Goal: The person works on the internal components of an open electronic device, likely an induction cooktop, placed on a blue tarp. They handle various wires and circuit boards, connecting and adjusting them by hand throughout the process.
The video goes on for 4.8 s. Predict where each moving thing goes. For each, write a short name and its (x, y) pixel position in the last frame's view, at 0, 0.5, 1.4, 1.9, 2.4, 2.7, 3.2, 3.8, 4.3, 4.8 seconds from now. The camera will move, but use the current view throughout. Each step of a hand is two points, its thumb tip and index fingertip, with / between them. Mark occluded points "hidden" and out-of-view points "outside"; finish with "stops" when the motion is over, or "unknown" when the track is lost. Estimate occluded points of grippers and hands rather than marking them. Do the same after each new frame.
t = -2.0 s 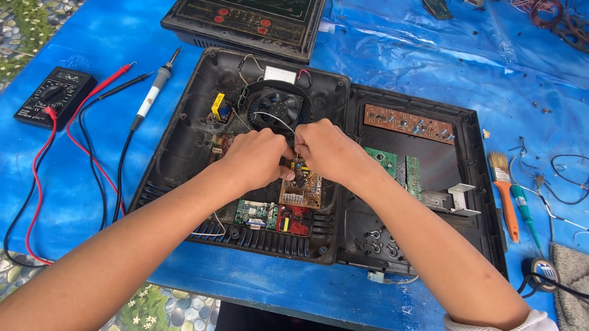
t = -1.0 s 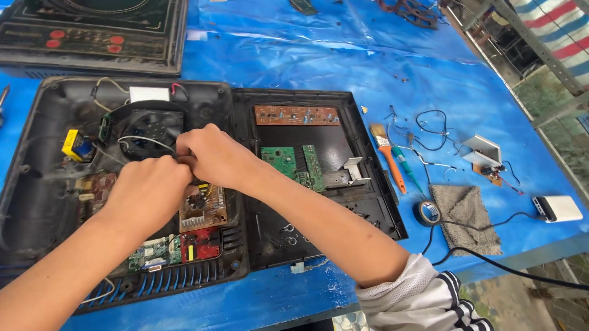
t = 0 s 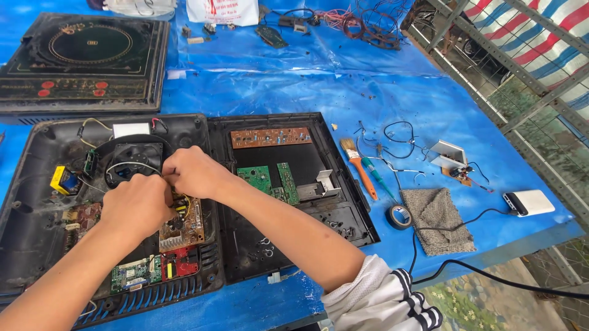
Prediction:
left hand: (165, 214)/(160, 215) (163, 201)/(162, 203) (165, 195)/(162, 202) (165, 200)/(169, 195) (168, 198)/(174, 198) (175, 198)/(181, 197) (172, 202)/(174, 207) (176, 200)/(176, 188) (171, 200)/(168, 203) (169, 200)/(163, 208)
right hand: (177, 177)/(173, 188) (169, 181)/(162, 182) (170, 179)/(167, 180) (168, 179)/(165, 180) (175, 181)/(170, 183) (176, 180)/(165, 185) (167, 176)/(164, 181) (164, 179)/(162, 183) (167, 179)/(165, 183) (179, 180)/(174, 185)

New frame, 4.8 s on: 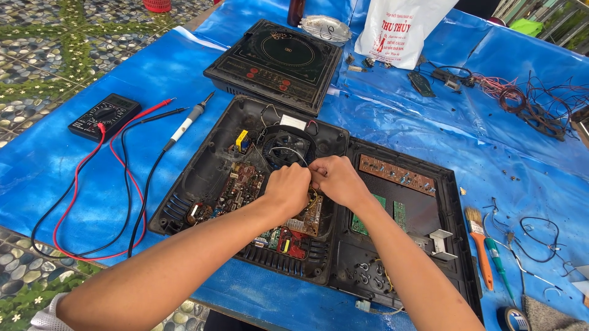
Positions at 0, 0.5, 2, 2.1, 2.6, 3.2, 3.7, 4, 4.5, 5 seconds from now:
left hand: (301, 188)/(295, 193) (300, 186)/(293, 191) (299, 190)/(296, 172) (299, 190)/(296, 171) (294, 196)/(293, 185) (296, 201)/(283, 199) (295, 201)/(294, 193) stops

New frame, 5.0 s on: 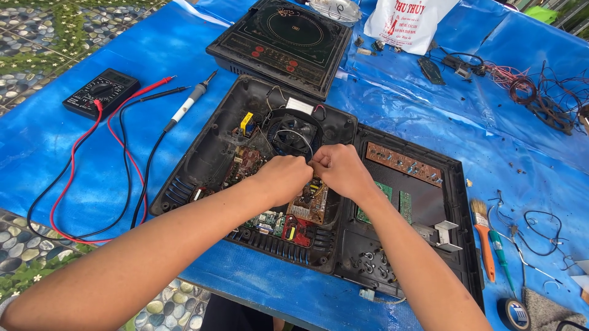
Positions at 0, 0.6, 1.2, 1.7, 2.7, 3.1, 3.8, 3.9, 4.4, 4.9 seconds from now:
left hand: (297, 187)/(296, 180) (301, 186)/(293, 183) (301, 185)/(295, 180) (298, 185)/(299, 178) (298, 184)/(301, 175) (298, 181)/(298, 180) (298, 175)/(297, 180) stops

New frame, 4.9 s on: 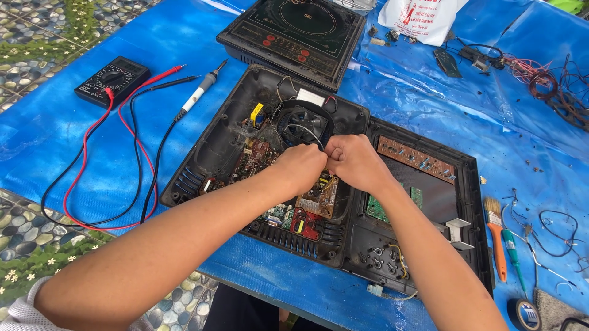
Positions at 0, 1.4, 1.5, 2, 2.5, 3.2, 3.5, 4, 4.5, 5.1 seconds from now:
thin white wire: (307, 130) (301, 134) (301, 135) (302, 132) (302, 135) (311, 150) (311, 146) (306, 135) stops
left hand: (312, 168)/(308, 174) (309, 179)/(300, 179) (308, 182)/(303, 177) (309, 182)/(307, 171) (304, 185)/(306, 175) (288, 129)/(293, 147) (315, 135)/(319, 132) (288, 127)/(286, 128) (290, 123)/(289, 125) (286, 121)/(297, 119)
right hand: (328, 161)/(325, 163) (415, 203)/(392, 193) (412, 201)/(390, 197) (416, 201)/(395, 199) (447, 223)/(432, 220) (477, 241)/(465, 231) (476, 240)/(464, 231) (479, 243)/(466, 232) stops

